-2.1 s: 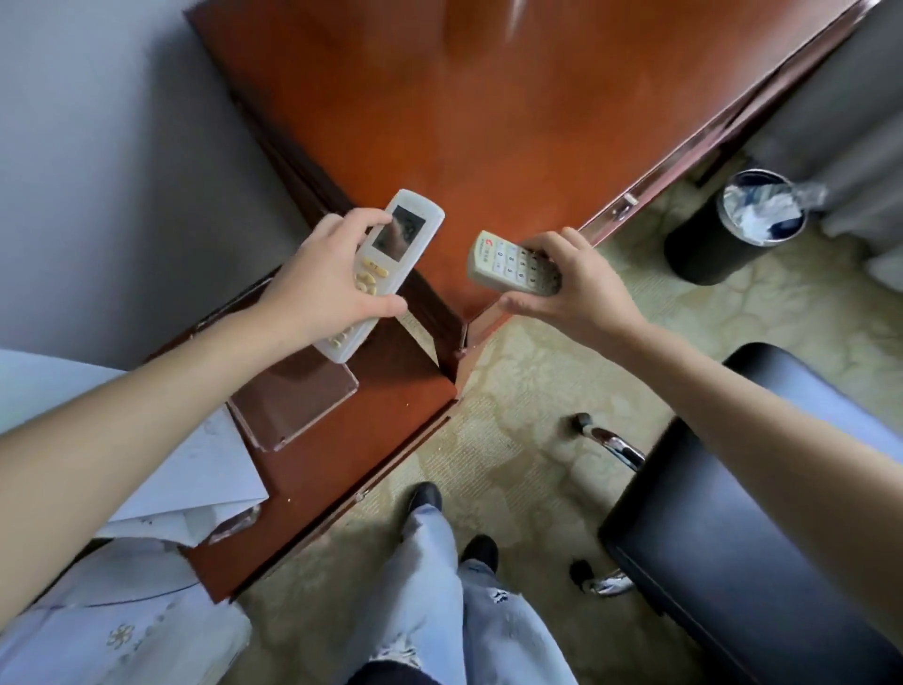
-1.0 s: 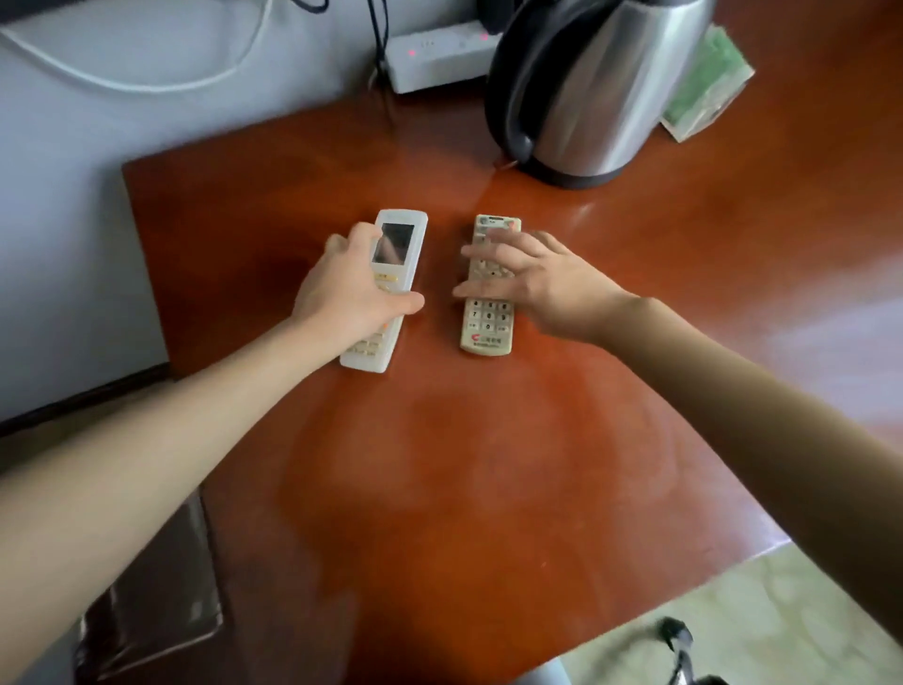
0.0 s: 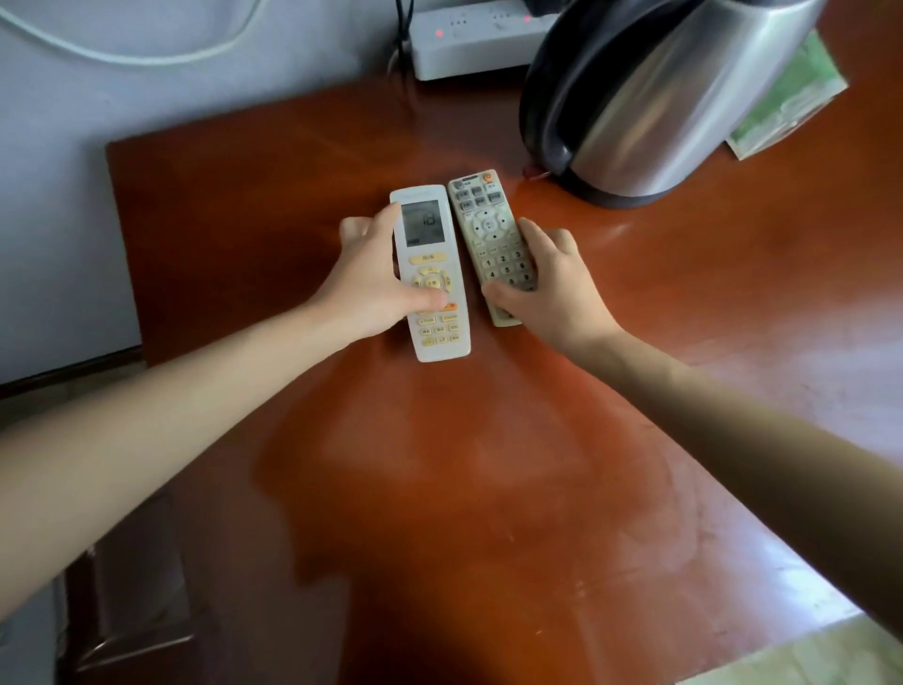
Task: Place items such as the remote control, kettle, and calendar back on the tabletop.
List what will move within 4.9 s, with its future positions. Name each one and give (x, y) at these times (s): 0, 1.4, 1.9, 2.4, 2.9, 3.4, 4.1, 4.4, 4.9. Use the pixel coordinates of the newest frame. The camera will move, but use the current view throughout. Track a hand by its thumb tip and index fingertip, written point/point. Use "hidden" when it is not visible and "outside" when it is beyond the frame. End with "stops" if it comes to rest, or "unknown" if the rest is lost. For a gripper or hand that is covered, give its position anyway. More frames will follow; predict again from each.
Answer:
white air-conditioner remote: (430, 273) (443, 259) stops
clear plastic tray: (130, 593) (130, 593) (130, 593) (130, 593) (101, 571) (149, 553) outside outside (353, 608)
left hand: (450, 297)/(418, 205) (213, 641)/(268, 551) outside outside outside outside outside unknown
right hand: (483, 275)/(525, 206) (331, 620)/(322, 563) outside outside (134, 666)/(181, 635) (185, 658)/(210, 618) outside outside outside/(526, 677)

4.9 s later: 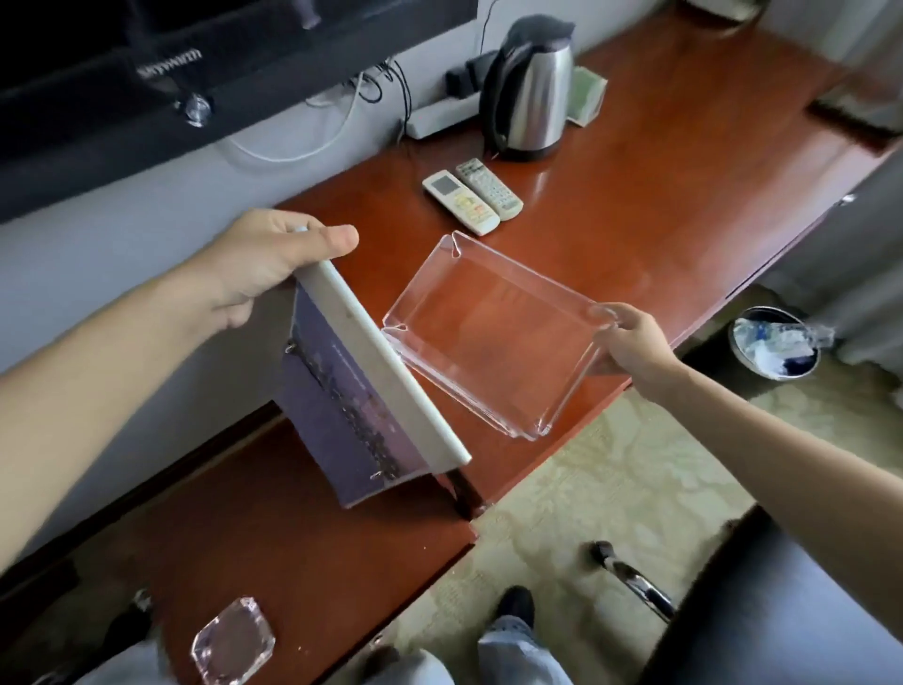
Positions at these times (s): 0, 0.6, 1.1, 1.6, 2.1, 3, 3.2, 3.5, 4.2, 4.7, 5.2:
purple desk calendar: (360, 388) (397, 223) (379, 153) (408, 100) (375, 136) (351, 158) stops
clear plastic tray: (497, 336) (531, 319) (531, 315) (531, 315) (531, 315) (531, 315) (531, 315) (527, 312) (492, 352) (482, 352) (478, 335)
left hand: (358, 234)/(338, 261) (402, 20)/(383, 58) outside outside (296, 117)/(270, 77) (336, 229)/(328, 208) (344, 228)/(337, 205) (391, 293)/(373, 308) (441, 281)/(446, 272) (433, 324)/(430, 308) (439, 290)/(441, 275)
right hand: (602, 340)/(590, 309) (603, 302)/(612, 312) (482, 4)/(415, 75) (483, 74)/(474, 56) (434, 74)/(416, 54) (430, 189)/(418, 172) (435, 191)/(427, 175) (502, 248)/(508, 233) (530, 289)/(538, 273) (497, 255)/(518, 274) (529, 267)/(533, 266)

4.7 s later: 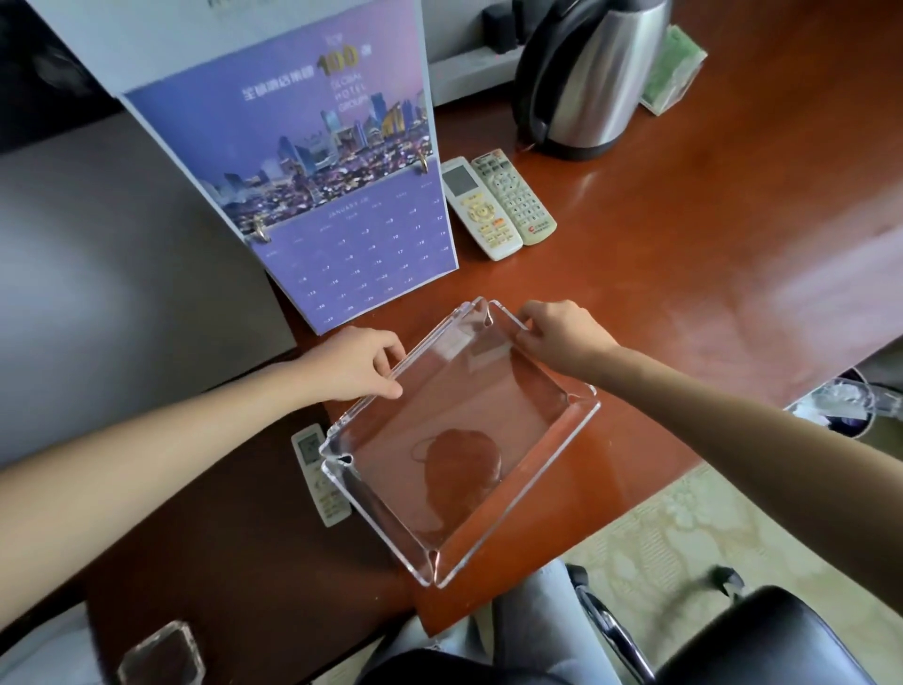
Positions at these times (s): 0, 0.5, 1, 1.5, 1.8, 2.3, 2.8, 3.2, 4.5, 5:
white air-conditioner remote: (322, 475) (322, 475) (322, 475) (322, 475) (322, 475) (319, 473) (338, 536) (336, 550) (685, 375) (681, 255)
clear plastic tray: (459, 438) (460, 408) stops
glass ashtray: (161, 660) (161, 660) (161, 660) (161, 660) (161, 660) (158, 679) (205, 622) (219, 616) (539, 409) (590, 289)
left hand: (402, 393)/(405, 364) (417, 345)/(424, 322) (428, 356)/(445, 334) (295, 524)/(315, 462) (231, 625)/(260, 578) outside/(207, 666) (223, 612)/(237, 601) (233, 598)/(241, 603) (533, 360)/(564, 346) (580, 259)/(592, 239)
right hand: (499, 312)/(526, 336) (542, 327)/(547, 324) (520, 356)/(515, 336) (416, 520)/(407, 481) (304, 621)/(302, 579) (306, 523)/(310, 488) (332, 591)/(351, 550) (317, 581)/(343, 532) (666, 423)/(720, 363) (675, 282)/(704, 239)

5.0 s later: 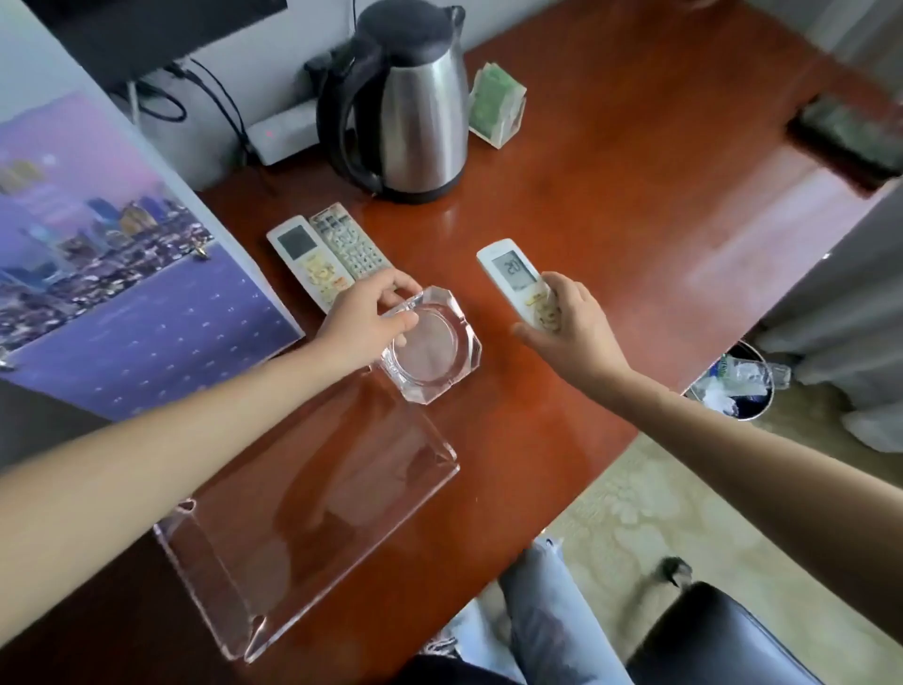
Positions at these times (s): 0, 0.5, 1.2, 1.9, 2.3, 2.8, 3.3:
white air-conditioner remote: (313, 264) (313, 264) (295, 232) (398, 257) (406, 257) (395, 261) (394, 261)
grey TV remote: (351, 247) (351, 247) (345, 235) (438, 241) (442, 240) (428, 244) (430, 243)
white air-conditioner remote: (523, 291) (480, 241) (346, 305) (361, 291) stops
glass ashtray: (427, 345) (473, 334) stops
left hand: (414, 314)/(422, 294) (450, 255)/(445, 258) (326, 267)/(323, 244) (334, 251)/(327, 240) (373, 278)/(320, 240) (394, 317)/(329, 260) (383, 323)/(343, 268)
right hand: (515, 322)/(538, 274) (483, 273)/(488, 222) (332, 277)/(330, 227) (393, 280)/(403, 220) (409, 265)/(414, 210) (409, 252)/(409, 210) (452, 272)/(453, 231)

